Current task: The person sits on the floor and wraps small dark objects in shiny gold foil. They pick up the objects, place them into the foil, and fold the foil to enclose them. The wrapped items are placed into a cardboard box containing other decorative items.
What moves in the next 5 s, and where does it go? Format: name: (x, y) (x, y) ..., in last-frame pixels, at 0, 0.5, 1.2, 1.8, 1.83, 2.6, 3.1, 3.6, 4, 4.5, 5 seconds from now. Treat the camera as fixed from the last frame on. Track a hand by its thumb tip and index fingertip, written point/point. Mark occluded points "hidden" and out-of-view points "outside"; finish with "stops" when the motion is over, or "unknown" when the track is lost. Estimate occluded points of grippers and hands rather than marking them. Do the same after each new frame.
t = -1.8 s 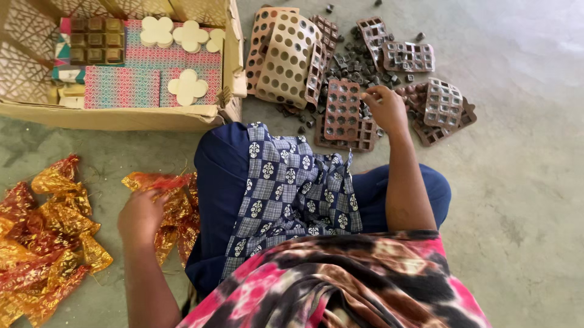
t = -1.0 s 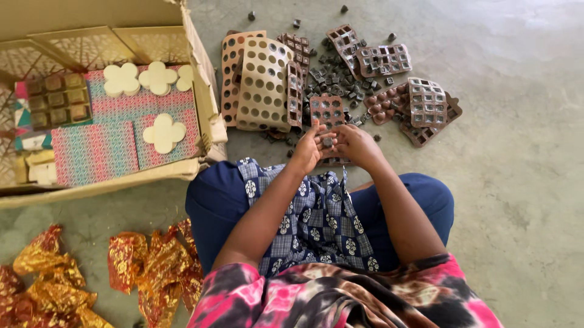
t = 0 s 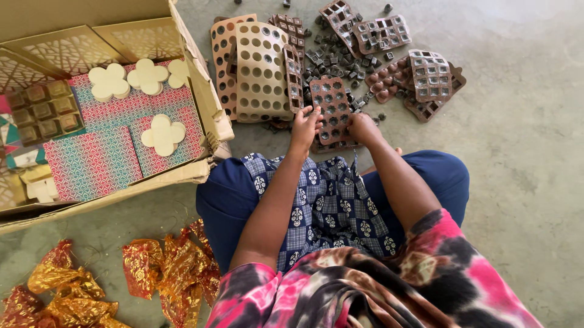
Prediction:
brown silicone mold with round flower cavities: (331, 109) (330, 109) (331, 111) (332, 112) (332, 112) (328, 112) (328, 113) (328, 116) (329, 113) (326, 99) (313, 108)
left hand: (318, 109)/(314, 108) (320, 112)/(317, 110) (333, 151)/(327, 138) (323, 132)/(317, 125) (320, 130)/(315, 123) (320, 122)/(320, 117) (323, 125)/(309, 111) (321, 128)/(316, 108) (320, 123)/(316, 104) (297, 102)/(306, 94) (287, 103)/(306, 96)
right hand: (350, 129)/(350, 126) (346, 129)/(347, 123) (344, 135)/(347, 126) (346, 132)/(356, 122) (346, 129)/(355, 120) (339, 120)/(347, 111) (343, 120)/(347, 109) (340, 120)/(337, 108) (342, 119)/(338, 108) (351, 121)/(350, 95) (328, 127)/(327, 106)

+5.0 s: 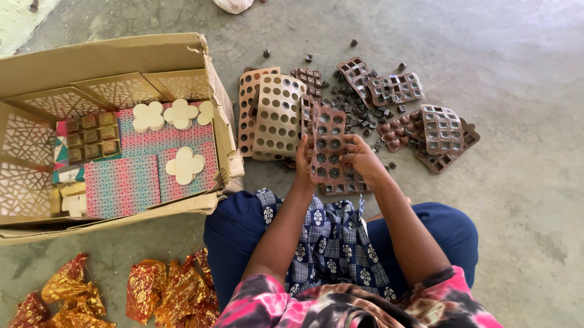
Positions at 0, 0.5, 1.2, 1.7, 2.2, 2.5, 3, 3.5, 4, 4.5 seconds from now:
brown silicone mold with round flower cavities: (328, 144) (333, 155) (346, 167) (352, 171) (351, 172) (349, 172) (352, 171) (352, 172) (351, 174) (348, 167)
left hand: (305, 135)/(321, 130) (304, 138)/(342, 129) (320, 148)/(359, 149) (323, 152)/(363, 155) (324, 152)/(364, 157) (327, 152)/(362, 153) (330, 151)/(363, 155) (327, 146)/(363, 149) (327, 146)/(364, 150) (324, 143)/(361, 149)
right hand: (340, 157)/(339, 139) (353, 136)/(356, 125) (355, 146)/(360, 127) (361, 150)/(363, 138) (364, 154)/(368, 138) (363, 150)/(369, 137) (365, 152)/(366, 139) (369, 149)/(367, 143) (368, 149)/(369, 147) (362, 145)/(365, 121)

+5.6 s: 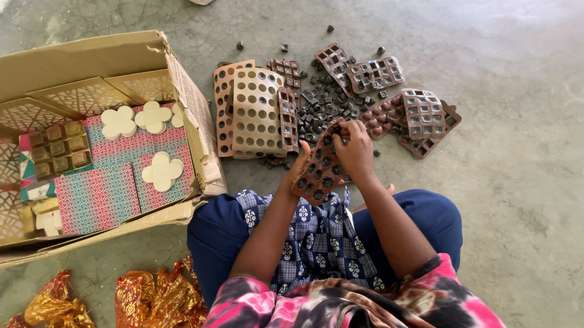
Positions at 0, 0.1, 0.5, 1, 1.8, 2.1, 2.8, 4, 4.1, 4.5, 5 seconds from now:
brown silicone mold with round flower cavities: (325, 162) (326, 162) (331, 162) (331, 163) (324, 159) (320, 160) (318, 161) (332, 163) (332, 164) (295, 173) (181, 265)
left hand: (301, 140)/(337, 142) (301, 141)/(336, 142) (306, 143)/(340, 146) (305, 143)/(340, 147) (296, 139)/(336, 138) (290, 137)/(331, 131) (289, 139)/(331, 132) (296, 141)/(341, 143) (296, 139)/(343, 140) (269, 147)/(310, 132) (200, 205)/(226, 178)
right hand: (336, 135)/(342, 126) (334, 134)/(342, 127) (342, 128)/(344, 126) (341, 129)/(342, 124) (342, 131)/(340, 122) (339, 134)/(350, 117) (334, 134)/(337, 127) (344, 130)/(355, 116) (347, 122)/(359, 110) (353, 118)/(356, 109) (271, 197)/(263, 172)

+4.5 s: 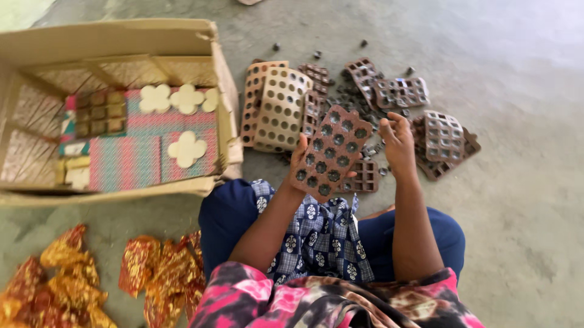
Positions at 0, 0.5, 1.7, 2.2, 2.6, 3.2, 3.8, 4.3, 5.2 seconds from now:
brown silicone mold with round flower cavities: (330, 152) (223, 210) (168, 102) (187, 100) (199, 104) stops
brown silicone mold with square cavities: (311, 113) (311, 113) (311, 113) (311, 113) (311, 113) (311, 113) (311, 113) (302, 125) (321, 137)
left hand: (301, 133)/(342, 126) (231, 174)/(258, 155) (183, 90)/(202, 92) (200, 101)/(211, 105) (212, 109)/(213, 104) (207, 107)/(206, 102) (286, 134)/(293, 120) (303, 140)/(290, 124) (292, 114)/(321, 119)
right hand: (383, 121)/(387, 114) (295, 181)/(289, 158) (269, 152)/(270, 142) (264, 149)/(266, 139) (263, 152)/(266, 141) (291, 144)/(292, 137) (353, 134)/(354, 139) (339, 139)/(347, 139) (328, 132)/(338, 109)

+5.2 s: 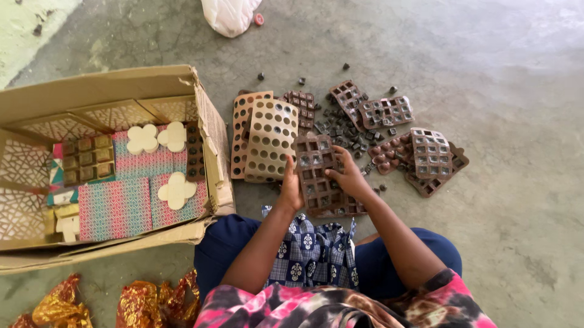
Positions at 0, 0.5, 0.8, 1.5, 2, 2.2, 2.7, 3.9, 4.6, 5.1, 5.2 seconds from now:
brown silicone mold with square cavities: (318, 173) (299, 165) (300, 167) (297, 168) (297, 165) (302, 168) (314, 177) (318, 182) (304, 173) (307, 172) (311, 174)
left hand: (287, 155)/(317, 155) (295, 159)/(294, 151) (298, 161)/(295, 151) (294, 162)/(290, 152) (291, 157)/(286, 148) (289, 155)/(297, 150) (291, 162)/(313, 166) (291, 164)/(318, 168) (291, 161)/(296, 151) (292, 161)/(303, 155) (292, 160)/(305, 159)
right hand: (325, 169)/(333, 144) (362, 155)/(367, 148) (353, 167)/(352, 157) (346, 178)/(352, 165) (352, 163)/(357, 157) (343, 156)/(342, 145) (341, 158)/(338, 146) (323, 170)/(323, 160) (360, 177)/(359, 167) (352, 172)/(358, 169) (355, 162)/(360, 160)

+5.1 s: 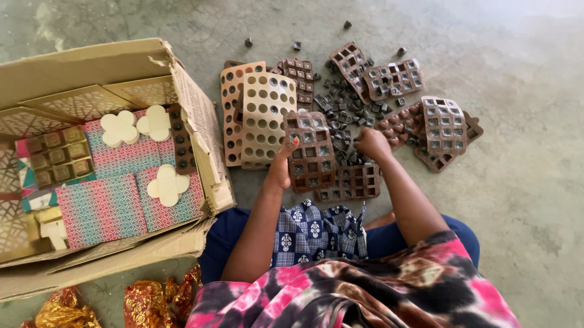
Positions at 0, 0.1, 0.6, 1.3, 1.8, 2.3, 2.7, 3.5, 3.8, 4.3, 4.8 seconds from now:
brown silicone mold with square cavities: (309, 150) (313, 152) (326, 165) (326, 162) (308, 152) (313, 151) (311, 151) (308, 151) (299, 145) stops
left hand: (293, 140)/(303, 131) (292, 139)/(306, 136) (302, 148)/(328, 153) (298, 145)/(327, 146) (286, 139)/(299, 131) (286, 141)/(300, 138) (284, 142)/(307, 141) (278, 139)/(301, 136) (272, 138)/(290, 130) (277, 138)/(290, 131) (279, 139)/(292, 133)
right hand: (355, 144)/(361, 140) (358, 134)/(363, 131) (328, 144)/(326, 136) (338, 131)/(335, 122) (348, 140)/(344, 132) (345, 144)/(344, 139) (337, 136)/(333, 131) (336, 133)/(328, 124) (357, 122)/(360, 113) (360, 148)/(353, 149) (352, 147)/(350, 138)

